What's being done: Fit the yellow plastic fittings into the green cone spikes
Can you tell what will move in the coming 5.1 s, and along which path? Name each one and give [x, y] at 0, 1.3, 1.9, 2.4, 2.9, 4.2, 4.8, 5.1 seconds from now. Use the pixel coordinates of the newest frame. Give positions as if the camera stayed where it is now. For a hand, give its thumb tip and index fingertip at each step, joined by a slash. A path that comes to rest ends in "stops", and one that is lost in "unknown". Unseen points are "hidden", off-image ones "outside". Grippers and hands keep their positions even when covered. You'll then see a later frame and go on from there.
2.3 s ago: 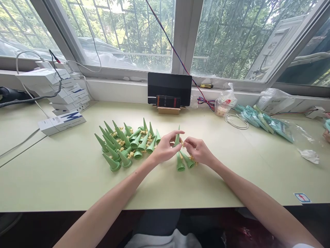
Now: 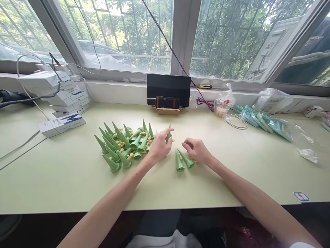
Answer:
green cone spike: [169, 136] hidden hidden [166, 145] [166, 145] hidden hidden hidden
green cone spike: [187, 161] [187, 161] [187, 161] [188, 163] [186, 163] [182, 136] [184, 137] [185, 138]
left hand: [172, 138]/[176, 130] [173, 142]/[172, 148] [183, 147]/[185, 149] [195, 171]/[190, 165] [191, 166]/[190, 166] [181, 134]/[179, 136] [183, 139]/[182, 139] [181, 140]/[184, 141]
right hand: [183, 143]/[185, 149] [191, 155]/[192, 156] [191, 152]/[191, 155] [190, 147]/[192, 150] [191, 146]/[191, 149] [189, 138]/[187, 138] [191, 138]/[190, 139] [190, 139]/[190, 139]

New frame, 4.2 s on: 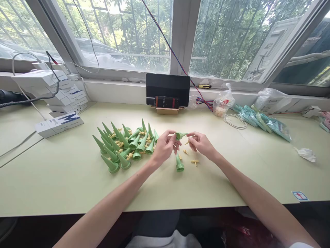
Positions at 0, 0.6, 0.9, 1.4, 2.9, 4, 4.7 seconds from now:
left hand: [180, 134]/[178, 136] [183, 139]/[182, 139] [181, 140]/[183, 141] [182, 139]/[182, 142] [187, 143]/[184, 142] [188, 144]/[187, 142] [188, 143]/[185, 144]

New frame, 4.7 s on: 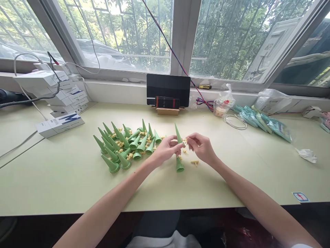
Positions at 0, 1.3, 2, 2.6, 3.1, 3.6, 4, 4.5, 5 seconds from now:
left hand: [188, 144]/[185, 144] [187, 143]/[184, 143] [185, 147]/[188, 142] [185, 139]/[184, 142] [186, 141]/[183, 141] [184, 144]/[185, 141] [186, 141]/[185, 143] [184, 138]/[182, 144] [184, 141]/[183, 144]

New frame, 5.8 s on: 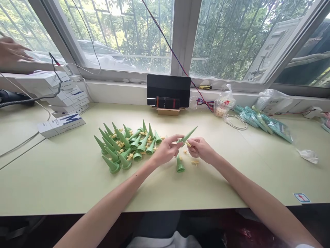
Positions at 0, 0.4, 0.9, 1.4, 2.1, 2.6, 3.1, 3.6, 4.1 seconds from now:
green cone spike: [188, 136] [183, 134] [182, 134] [182, 134] [180, 132] [182, 137] [182, 136] stops
yellow plastic fitting: [189, 144] [185, 141] [185, 140] [184, 142] [183, 139] [183, 143] [184, 143] [188, 144] [188, 143]
left hand: [185, 143]/[187, 140] [183, 137]/[183, 138] [183, 138]/[182, 138] [184, 141]/[182, 138] [183, 139]/[180, 138] [183, 139]/[181, 144] [184, 142]/[181, 145] [186, 144]/[183, 142] [186, 143]/[184, 142]
right hand: [186, 140]/[192, 149] [187, 139]/[186, 144] [185, 142]/[186, 146] [186, 140]/[187, 148] [186, 139]/[185, 141] [186, 143]/[186, 148] [186, 141]/[188, 149] [187, 140]/[190, 147] [187, 137]/[190, 145]

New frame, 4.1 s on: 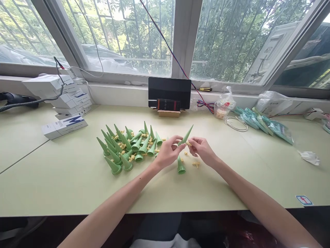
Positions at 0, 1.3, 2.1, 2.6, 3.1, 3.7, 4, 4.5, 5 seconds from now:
left hand: [188, 144]/[185, 143] [185, 142]/[183, 143] [186, 142]/[183, 141] [184, 139]/[182, 142] [184, 142]/[182, 147] [185, 144]/[183, 147] [187, 145]/[184, 145] [186, 146]/[185, 144] [183, 139]/[181, 140]
right hand: [188, 139]/[191, 147] [186, 143]/[187, 150] [187, 140]/[188, 147] [186, 146]/[185, 146] [186, 147]/[189, 152] [188, 142]/[191, 150] [188, 140]/[191, 149] [187, 142]/[192, 150] [185, 141]/[186, 146]

